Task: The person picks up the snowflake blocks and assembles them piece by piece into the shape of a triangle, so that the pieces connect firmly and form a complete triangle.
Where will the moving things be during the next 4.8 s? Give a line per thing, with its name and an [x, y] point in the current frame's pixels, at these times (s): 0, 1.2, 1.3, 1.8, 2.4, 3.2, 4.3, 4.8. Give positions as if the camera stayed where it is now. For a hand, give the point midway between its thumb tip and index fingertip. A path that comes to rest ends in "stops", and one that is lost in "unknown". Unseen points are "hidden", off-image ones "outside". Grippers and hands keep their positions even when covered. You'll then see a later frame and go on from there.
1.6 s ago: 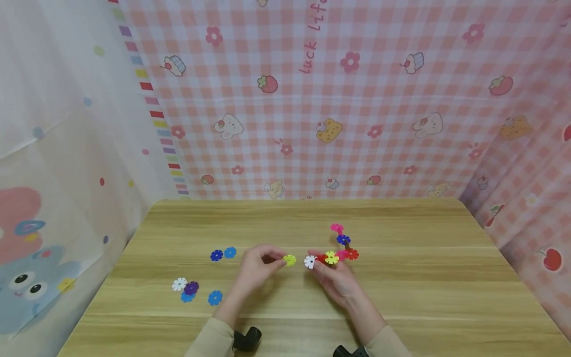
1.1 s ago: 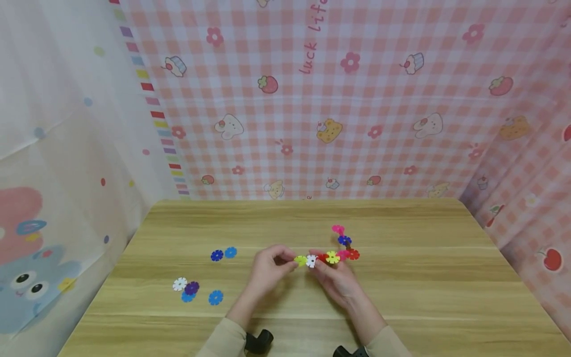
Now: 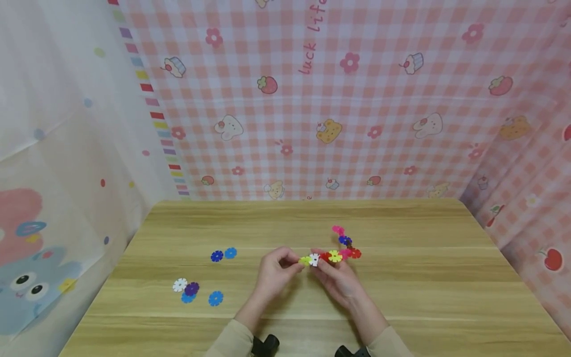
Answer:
multicolored snowflake block assembly: [344, 254] [321, 275] [319, 278] [314, 286] stops
yellow snowflake block: [305, 261] [278, 268] [277, 269] [275, 273] [274, 284] stops
left hand: [300, 260] [274, 266] [274, 266] [272, 269] [267, 270] [247, 268] [191, 272] [189, 277]
right hand: [313, 252] [331, 238] [329, 237] [323, 242] stops

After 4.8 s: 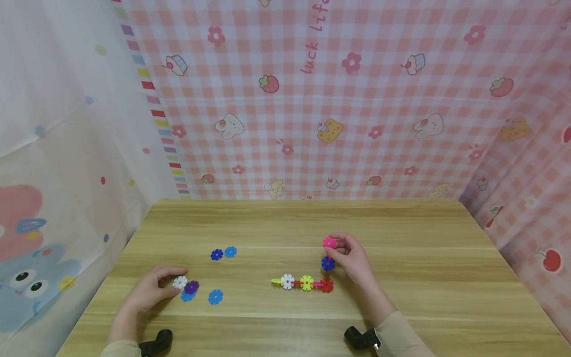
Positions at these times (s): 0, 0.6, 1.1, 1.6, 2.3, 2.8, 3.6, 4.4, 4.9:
white snowflake block: [179, 282] [179, 281] [176, 278] [177, 273] [255, 251] [304, 245] [318, 242] stops
left hand: [188, 276] [187, 275] [185, 273] [183, 266] [254, 245] [300, 240] [312, 237] stops

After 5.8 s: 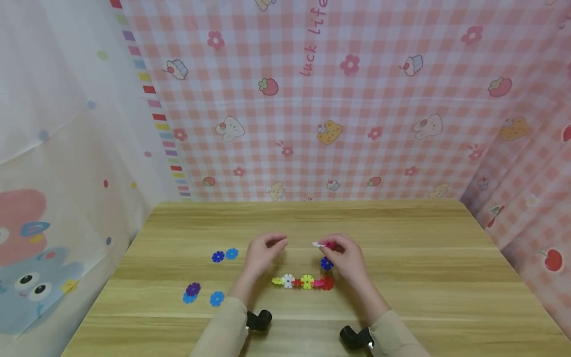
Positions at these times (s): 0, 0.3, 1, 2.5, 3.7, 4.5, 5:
light blue snowflake block: [232, 254] [232, 254] [232, 254] [249, 242] [304, 245] [309, 245] [311, 247]
left hand: [286, 236] [258, 234] [235, 246] [252, 239] [304, 241] [309, 243] [306, 239]

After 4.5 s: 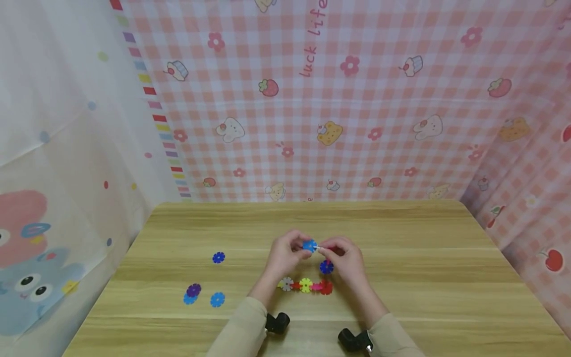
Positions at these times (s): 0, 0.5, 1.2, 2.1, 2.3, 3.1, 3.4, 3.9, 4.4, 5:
purple snowflake block: hidden hidden hidden hidden [195, 292] [194, 287] [192, 280] [191, 272] [213, 262] [268, 253]
light blue snowflake block: hidden hidden hidden [191, 299] [191, 299] [191, 295] [194, 285] stops
left hand: [309, 243] [306, 239] [296, 240] [237, 260] [220, 263] [200, 284] [203, 279] [198, 267] [218, 257] [268, 248]

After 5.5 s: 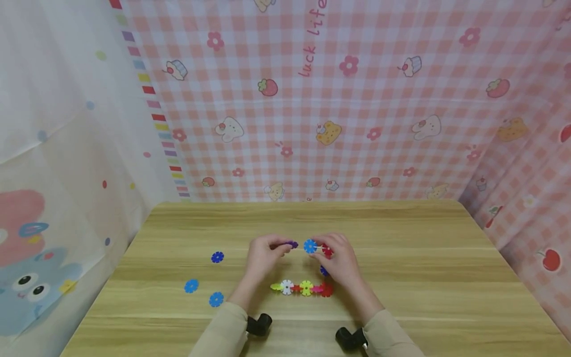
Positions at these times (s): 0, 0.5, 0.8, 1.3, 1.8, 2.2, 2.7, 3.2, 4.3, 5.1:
left hand: [289, 241] [298, 241] stops

